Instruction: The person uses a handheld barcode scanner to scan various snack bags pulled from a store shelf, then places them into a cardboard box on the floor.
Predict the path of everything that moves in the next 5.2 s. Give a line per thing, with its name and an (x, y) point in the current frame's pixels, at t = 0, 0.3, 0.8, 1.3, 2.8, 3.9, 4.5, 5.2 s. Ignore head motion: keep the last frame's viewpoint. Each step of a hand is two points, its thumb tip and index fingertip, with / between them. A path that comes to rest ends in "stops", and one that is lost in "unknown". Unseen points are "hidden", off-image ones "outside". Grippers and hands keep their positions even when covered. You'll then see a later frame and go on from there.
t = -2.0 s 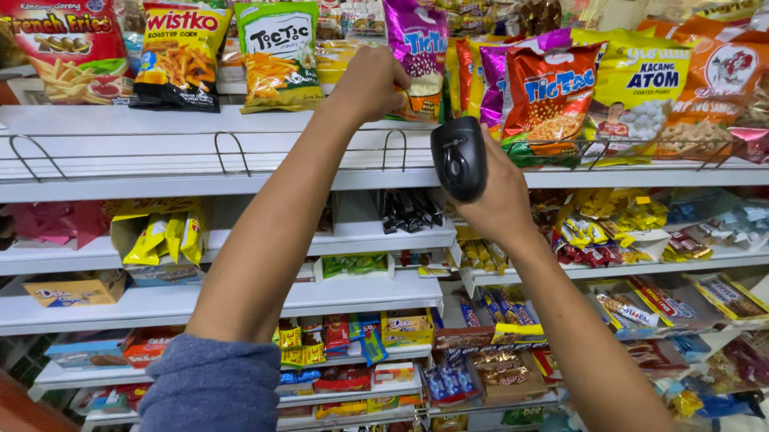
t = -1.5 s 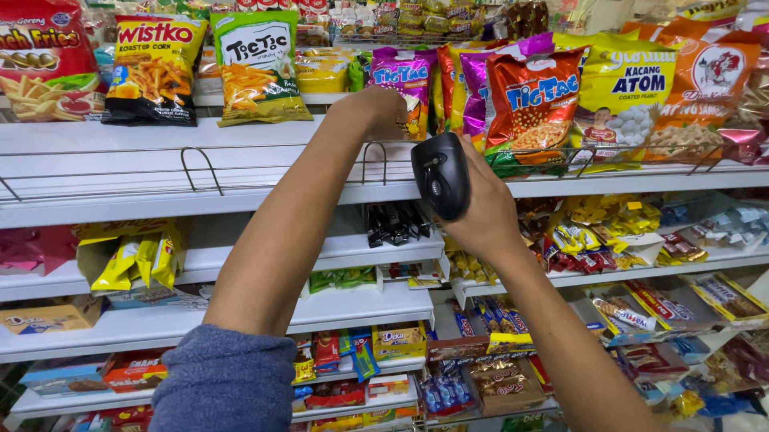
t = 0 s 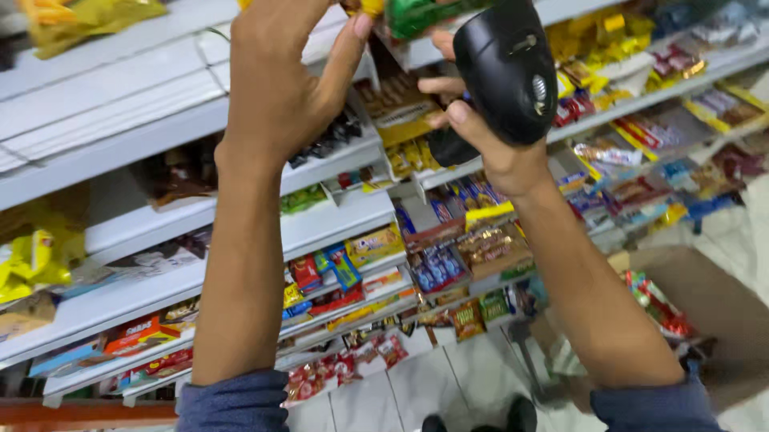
black handheld barcode scanner: (505, 74) (638, 195) (650, 358) (644, 373) (665, 373) (706, 358) (629, 344) (639, 399)
brown TicTac snack bag: hidden hidden (699, 353) (699, 353) hidden (625, 346) (537, 350) (530, 328)
checkered cloth: (565, 356) (565, 356) (565, 356) (565, 356) (565, 356) (565, 356) (565, 356) (597, 373)
left hand: (383, 53)/(383, 34) (554, 208)/(566, 191) (614, 360)/(621, 343) (582, 396)/(585, 379) (600, 379)/(599, 372) (595, 330)/(585, 320) (527, 328)/(530, 331) (530, 325)/(529, 316)
right hand: (454, 109)/(462, 41) (600, 208)/(592, 176) (626, 354)/(626, 349) (633, 370)/(622, 370) (636, 364)/(638, 369) (696, 381)/(680, 348) (616, 347)/(602, 342) (602, 391)/(610, 401)

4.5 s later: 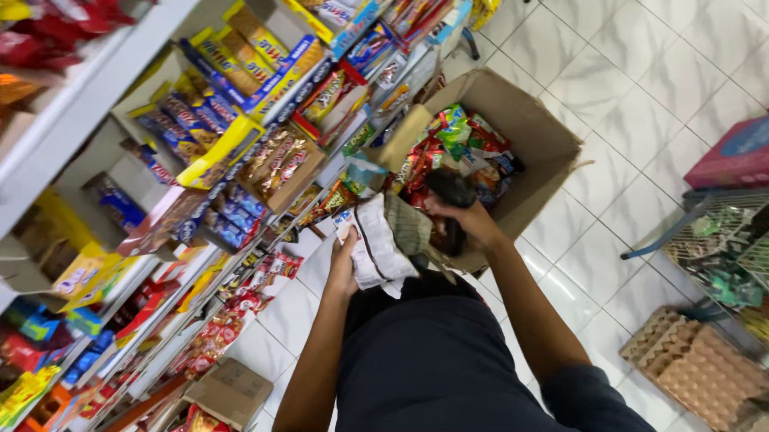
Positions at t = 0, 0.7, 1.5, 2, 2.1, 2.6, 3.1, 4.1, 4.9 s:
black handheld barcode scanner: (449, 194) (471, 239) (440, 272) (438, 269) (433, 277) (431, 282) (417, 267) (446, 222) (427, 202)
brown TicTac snack bag: (374, 246) (362, 224) (446, 221) (446, 214) (440, 210) (438, 217) (398, 211) (396, 252) (374, 245)
checkered cloth: (408, 226) (431, 236) (480, 266) (485, 255) (477, 260) (469, 253) (440, 229) (433, 246) (411, 223)
left hand: (356, 230)/(367, 223) (359, 225)/(360, 209) (430, 227)/(436, 235) (427, 228)/(438, 239) (417, 216)/(434, 221) (421, 225)/(432, 229) (390, 216)/(391, 204) (369, 239)/(390, 233) (341, 244)/(359, 234)
right hand: (436, 209)/(430, 201) (440, 249)/(451, 252) (424, 285)/(446, 273) (425, 278)/(454, 264) (424, 279)/(450, 265) (421, 292)/(442, 266) (422, 288)/(430, 256) (439, 254)/(435, 228) (429, 215)/(423, 198)

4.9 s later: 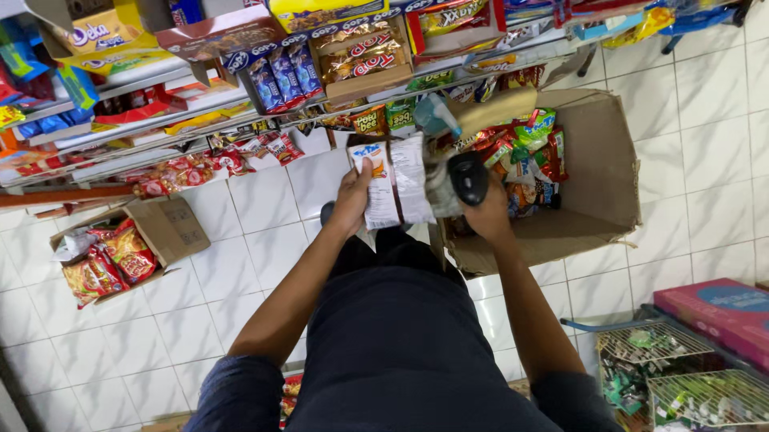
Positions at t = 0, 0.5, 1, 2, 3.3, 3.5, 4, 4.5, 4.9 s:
black handheld barcode scanner: (467, 179) (437, 195) (372, 194) outside hidden hidden hidden outside (488, 155)
brown TicTac snack bag: (392, 182) (356, 163) (323, 142) hidden hidden hidden hidden hidden hidden
checkered cloth: (440, 186) (421, 165) (435, 161) stops
left hand: (365, 160)/(384, 163) (356, 170)/(343, 151) (334, 155)/(314, 130) outside unknown
right hand: (460, 191)/(467, 172) (421, 215)/(430, 209) (348, 208)/(361, 189) outside unknown

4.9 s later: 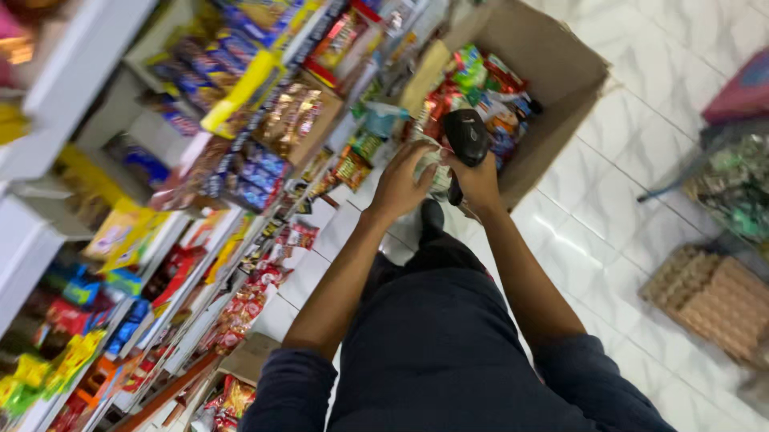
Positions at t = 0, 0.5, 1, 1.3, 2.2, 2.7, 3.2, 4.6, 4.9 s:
black handheld barcode scanner: (465, 138) (488, 137) (484, 95) (473, 83) (537, 96) (485, 113) (454, 144) (381, 246) (354, 223)
green TicTac snack bag: (469, 70) (469, 70) (469, 70) (472, 74) (482, 88) (437, 153) (415, 179) (327, 208) (300, 213)
left hand: (433, 167)/(434, 147) (438, 194)/(438, 174) (444, 117)/(433, 84) (441, 130)/(423, 89) (481, 121)/(449, 89) (434, 159)/(430, 148) (413, 195)/(406, 182) (330, 221)/(333, 204) (313, 227)/(305, 206)
right hand: (444, 155)/(447, 143) (470, 143)/(470, 137) (468, 97)/(466, 100) (460, 87)/(462, 88) (525, 108)/(511, 93) (468, 144)/(472, 124) (437, 175)/(434, 156) (383, 272)/(386, 266) (339, 255)/(346, 234)

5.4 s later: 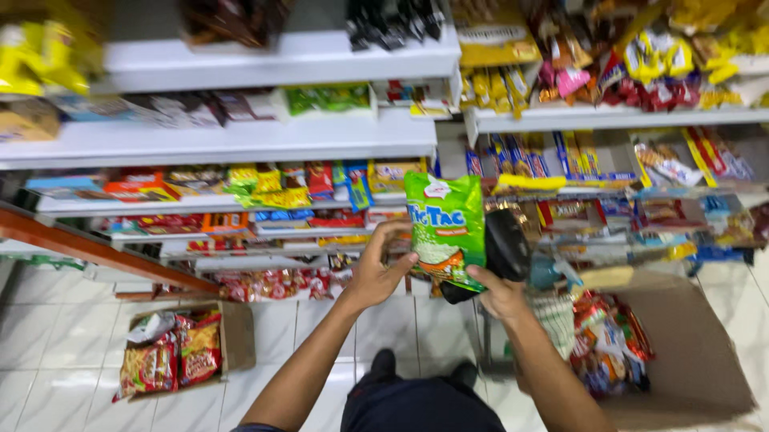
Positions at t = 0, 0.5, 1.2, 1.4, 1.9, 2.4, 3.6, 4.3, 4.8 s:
black handheld barcode scanner: (503, 246) (567, 63) outside outside outside (653, 123) (557, 337) (554, 343) (575, 324)
green TicTac snack bag: (446, 230) outside outside outside outside outside hidden hidden hidden
left hand: (417, 254)/(412, 226) (363, 41)/(371, 16) outside outside outside (623, 111)/(668, 46) (532, 365)/(536, 350) stops
right hand: (467, 270)/(480, 227) (501, 91)/(528, 34) outside (473, 3)/outside (477, 19)/outside (592, 134)/(625, 106) (542, 339)/(543, 335) (541, 338)/(542, 335) (567, 319)/(560, 318)

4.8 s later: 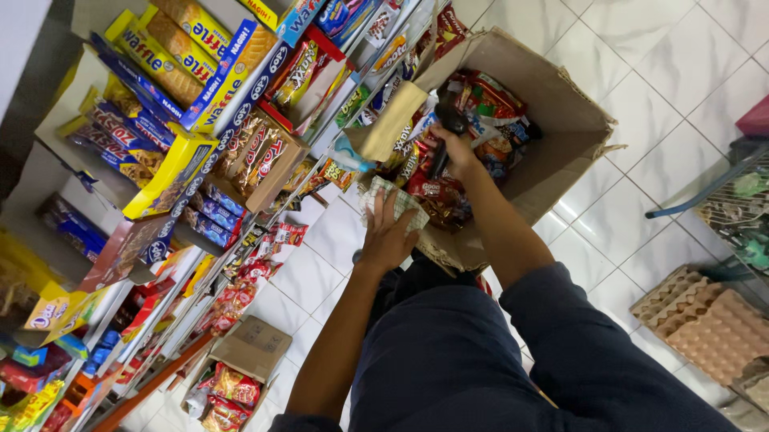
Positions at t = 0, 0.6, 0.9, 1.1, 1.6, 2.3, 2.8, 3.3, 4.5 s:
black handheld barcode scanner: (448, 122) (451, 123) (461, 130) (444, 126) (456, 140) (458, 186) (409, 192) (415, 200) (357, 241)
white TicTac snack bag: (423, 122) (423, 122) (423, 122) (424, 121) (435, 124) (388, 185) (359, 233) (361, 248) (310, 275)
left hand: (418, 235)/(416, 210) (419, 234)/(415, 209) (417, 234)/(415, 212) (417, 234)/(414, 211) (418, 235)/(415, 211) (409, 189)/(387, 166) (342, 215)/(357, 203) (332, 230)/(352, 217) (327, 259)/(344, 234)
right hand: (436, 128)/(432, 127) (439, 136)/(440, 132) (447, 144)/(452, 139) (431, 140)/(431, 135) (445, 155)/(447, 149) (447, 208)/(433, 184) (402, 230)/(398, 199) (403, 231)/(405, 212) (354, 268)/(346, 253)

